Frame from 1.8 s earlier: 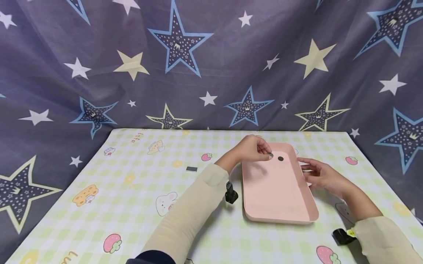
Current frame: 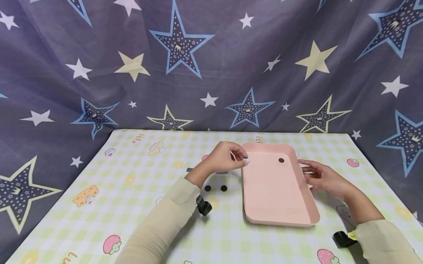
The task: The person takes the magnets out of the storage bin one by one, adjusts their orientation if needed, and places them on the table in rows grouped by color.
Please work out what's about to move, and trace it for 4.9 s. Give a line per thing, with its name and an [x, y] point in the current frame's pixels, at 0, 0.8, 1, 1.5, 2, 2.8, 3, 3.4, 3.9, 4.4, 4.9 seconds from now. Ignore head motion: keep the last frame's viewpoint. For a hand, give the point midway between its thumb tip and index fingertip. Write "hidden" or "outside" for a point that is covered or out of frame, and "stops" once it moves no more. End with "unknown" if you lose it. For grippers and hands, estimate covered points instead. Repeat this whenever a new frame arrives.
round black magnet: [246, 159] [234, 161] [230, 162] [219, 164] [207, 167] [196, 178] [194, 180] [191, 186] stops
left hand: [241, 161] [228, 162] [225, 164] [215, 166] [203, 169] [192, 179] [189, 182] [186, 186] [186, 186] [191, 179] [202, 173]

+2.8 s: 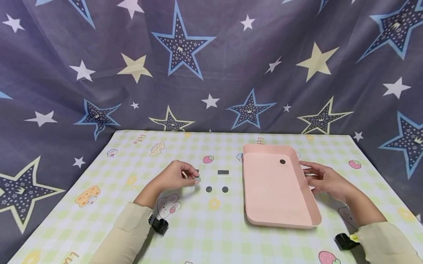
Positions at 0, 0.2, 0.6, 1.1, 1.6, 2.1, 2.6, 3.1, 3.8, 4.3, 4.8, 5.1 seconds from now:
round black magnet: [197, 178] [195, 180] [192, 186] stops
left hand: [193, 179] [191, 182] [188, 187] [188, 187] [192, 180] [203, 174] [215, 170] [233, 165] [247, 166] [257, 162] [266, 159] [272, 157]

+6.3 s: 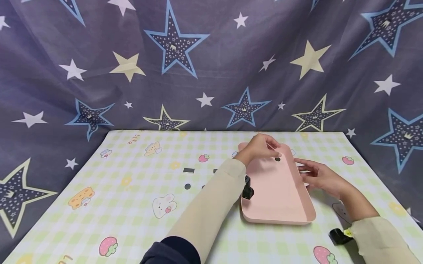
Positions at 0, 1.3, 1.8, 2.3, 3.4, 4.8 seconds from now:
round black magnet: [278, 158] [279, 162] [277, 165] [279, 163] [276, 155] [261, 154]
left hand: [274, 151] [273, 162] [273, 166] [274, 164] [271, 156] [256, 156]

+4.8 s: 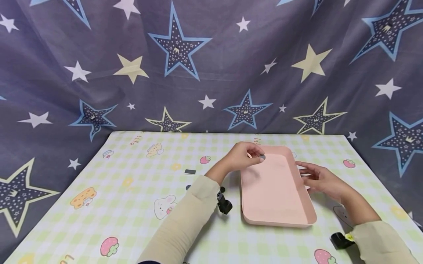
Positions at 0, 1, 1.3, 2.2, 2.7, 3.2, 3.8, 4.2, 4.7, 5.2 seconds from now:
round black magnet: [262, 156] [244, 159] [238, 160] [221, 162] [209, 164] [192, 169] [180, 175] [176, 181] [172, 184] [171, 185]
left hand: [257, 157] [239, 160] [234, 160] [217, 162] [204, 165] [188, 170] [177, 176] [171, 182] [167, 186] [167, 186]

